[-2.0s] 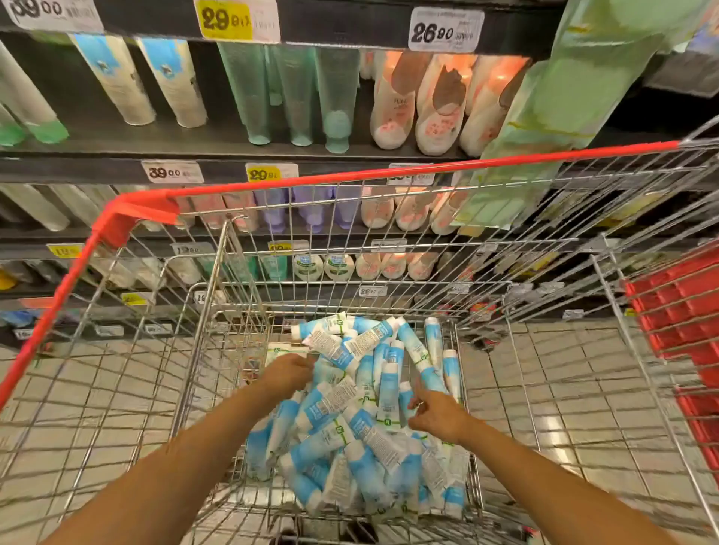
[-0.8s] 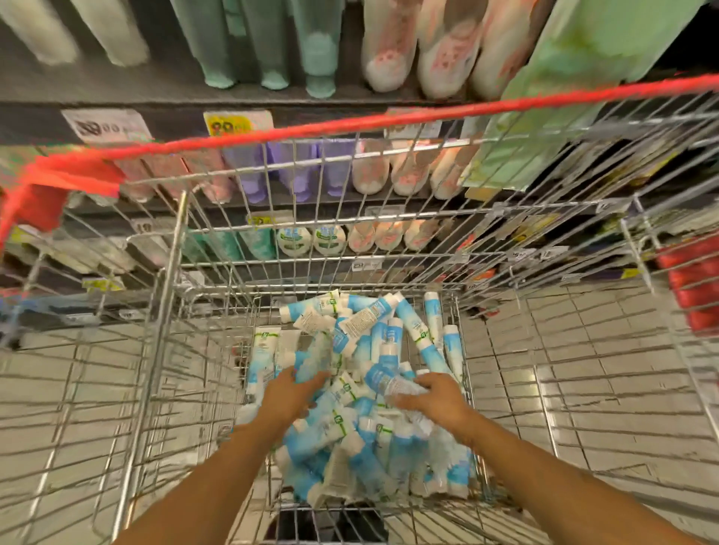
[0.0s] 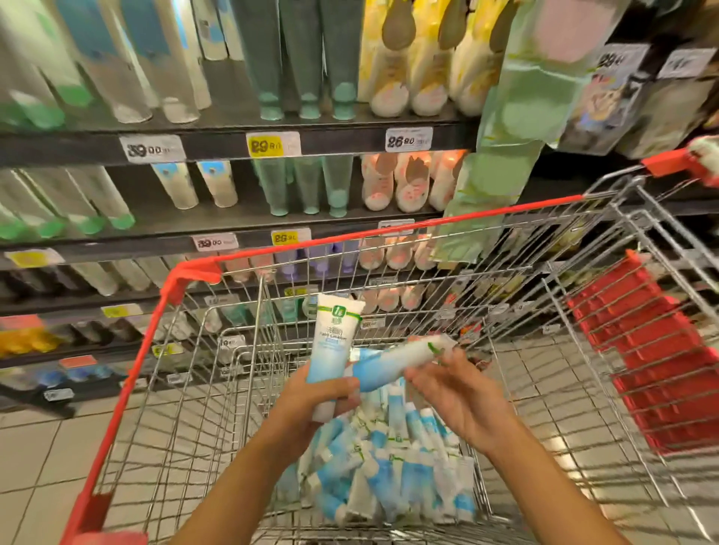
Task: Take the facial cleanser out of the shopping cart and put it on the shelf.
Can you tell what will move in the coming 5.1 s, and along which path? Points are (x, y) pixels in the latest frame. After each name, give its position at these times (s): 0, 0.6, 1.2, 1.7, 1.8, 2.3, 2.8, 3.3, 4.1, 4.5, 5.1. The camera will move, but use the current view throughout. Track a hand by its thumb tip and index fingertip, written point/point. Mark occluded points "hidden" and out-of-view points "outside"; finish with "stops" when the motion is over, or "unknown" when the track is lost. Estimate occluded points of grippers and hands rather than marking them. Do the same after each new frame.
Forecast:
white and blue cleanser tube: (399, 362) (409, 368) (37, 507) outside outside outside hidden hidden outside outside hidden
white and blue cleanser tube: (330, 354) (316, 370) outside outside outside outside outside outside outside outside outside
left hand: (359, 389)/(356, 369) (325, 360)/(341, 366) outside/(4, 529) outside outside outside outside outside outside outside outside
right hand: (433, 356)/(406, 353) (401, 341)/(394, 327) (51, 463)/(79, 447) outside outside outside outside outside outside outside outside

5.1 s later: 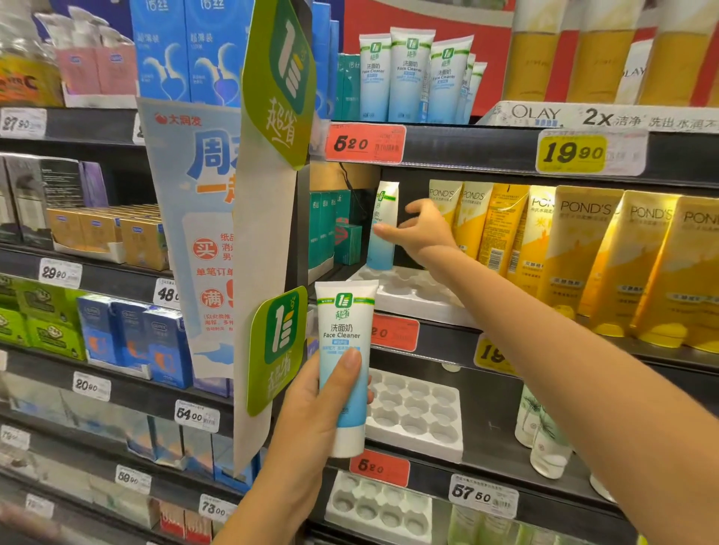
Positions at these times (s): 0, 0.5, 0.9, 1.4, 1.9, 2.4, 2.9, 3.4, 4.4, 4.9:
white and blue cleanser tube: (344, 366) (396, 307) (416, 225) (390, 223) (377, 229) stops
left hand: (357, 355)/(365, 349) (397, 311)/(390, 309) (367, 300)/(336, 274) (371, 289)/(343, 280) (359, 284)/(343, 282) (353, 298)/(352, 283) outside/(442, 544) outside unknown
right hand: (380, 221)/(402, 210) (398, 278)/(397, 271) (426, 215)/(433, 212) (383, 209)/(391, 208) (365, 215)/(382, 217) (401, 219)/(412, 220) outside unknown

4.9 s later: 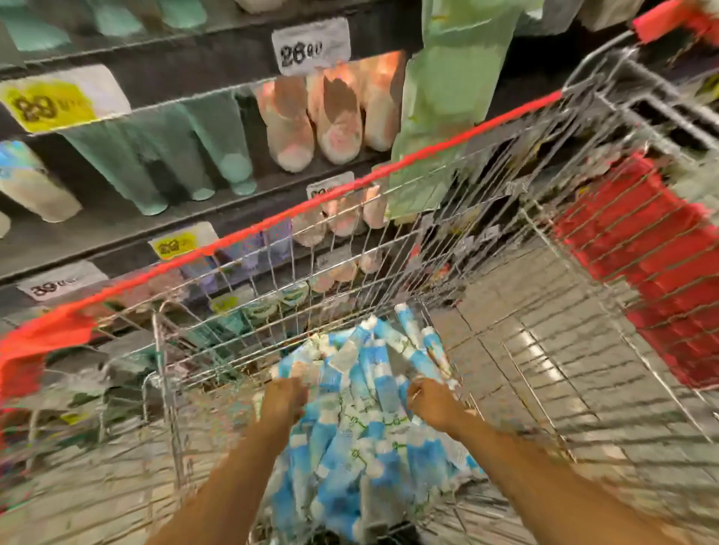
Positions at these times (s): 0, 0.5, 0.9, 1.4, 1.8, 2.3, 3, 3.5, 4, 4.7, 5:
white and blue cleanser tube: (386, 391) (386, 391) (387, 387) (407, 328) (429, 287) outside hidden hidden hidden hidden hidden
white and blue cleanser tube: (311, 374) (311, 374) (313, 369) (304, 350) (268, 368) outside hidden hidden hidden hidden hidden
left hand: (299, 381)/(306, 390) (333, 362)/(309, 386) (328, 365)/(307, 380) (318, 344)/(323, 352) (252, 340)/(282, 326) outside unknown
right hand: (408, 399)/(408, 398) (384, 419)/(393, 409) (386, 409)/(399, 404) (424, 334)/(421, 336) (456, 254)/(434, 256) (50, 541)/(92, 515) unknown

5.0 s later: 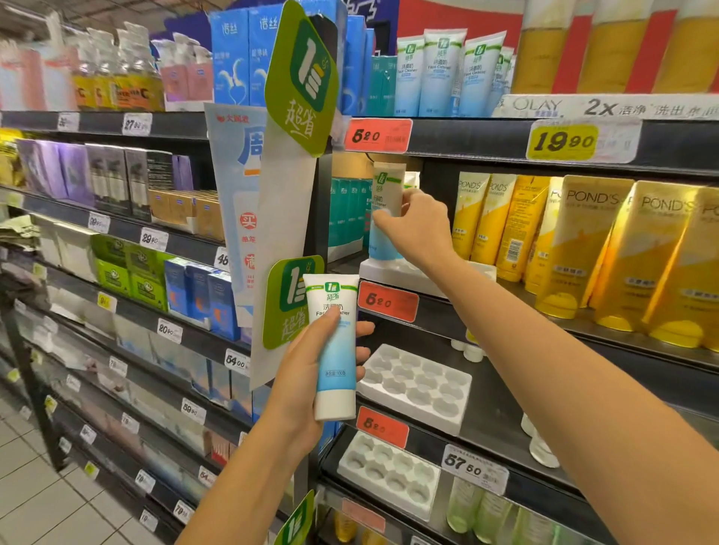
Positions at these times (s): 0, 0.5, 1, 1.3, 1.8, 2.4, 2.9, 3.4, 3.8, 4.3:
white and blue cleanser tube: (385, 212) (389, 217) (411, 190) (411, 190) (411, 190) (411, 190) (411, 190) (411, 190) hidden hidden
white and blue cleanser tube: (334, 345) (355, 337) (407, 265) (467, 232) (451, 207) (431, 214) (431, 215) (433, 223) hidden hidden
left hand: (343, 309)/(357, 308) (365, 307)/(374, 307) (410, 247)/(408, 244) (401, 229)/(402, 221) (406, 252)/(378, 233) (396, 251)/(372, 231) (391, 252)/(368, 227) (458, 440)/(464, 427) outside unknown
right hand: (378, 210)/(389, 197) (376, 215)/(394, 215) (409, 277)/(409, 268) (437, 259)/(454, 235) (424, 219)/(449, 205) (409, 230)/(430, 217) (416, 233)/(437, 227) (628, 541)/(620, 530) unknown

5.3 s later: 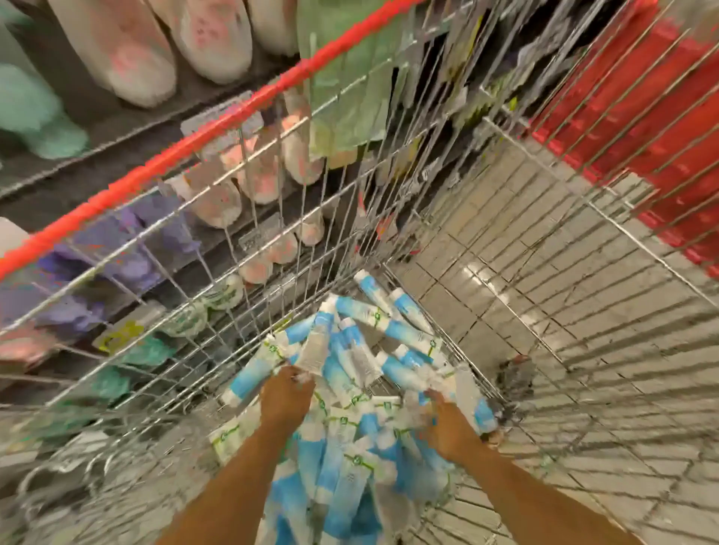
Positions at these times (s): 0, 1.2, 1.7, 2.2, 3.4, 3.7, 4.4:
white and blue cleanser tube: (418, 414) (432, 408) hidden hidden hidden hidden hidden
white and blue cleanser tube: (317, 339) (327, 392) (117, 447) hidden hidden hidden hidden
left hand: (310, 380)/(307, 379) (312, 382)/(297, 402) outside/(45, 402) unknown
right hand: (417, 436)/(423, 403) (434, 384)/(434, 386) outside unknown

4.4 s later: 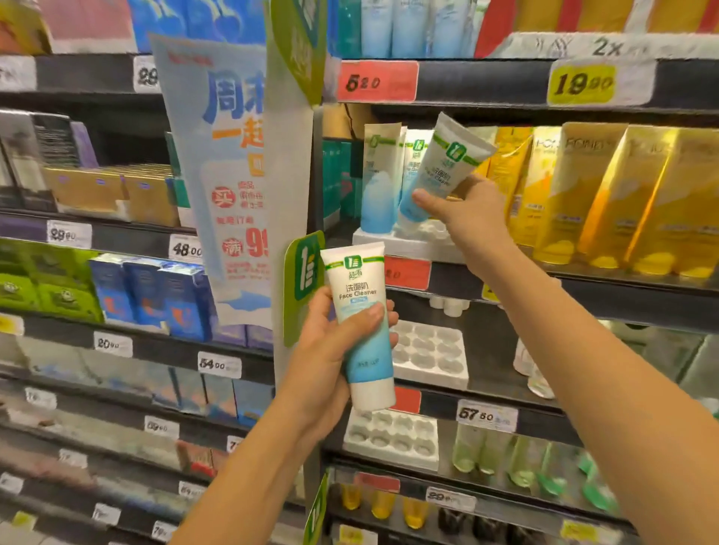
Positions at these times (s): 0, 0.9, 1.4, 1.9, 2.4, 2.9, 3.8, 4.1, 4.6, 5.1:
white and blue cleanser tube: (440, 174) (417, 178) (435, 152) (435, 152) hidden hidden hidden hidden hidden hidden
white and blue cleanser tube: (362, 325) (379, 303) (404, 227) (458, 173) (422, 175) (415, 182) (417, 183) hidden hidden hidden
left hand: (385, 311)/(370, 285) (391, 292)/(389, 274) (428, 222)/(415, 196) (382, 212)/(354, 184) (381, 216)/(363, 191) (380, 215)/(365, 190) (473, 419)/(484, 404) outside unknown
right hand: (414, 191)/(431, 171) (395, 198)/(418, 185) (408, 279)/(410, 243) (413, 210)/(437, 178) (395, 194)/(413, 178) (397, 194)/(424, 167) (659, 501)/(642, 492) outside unknown

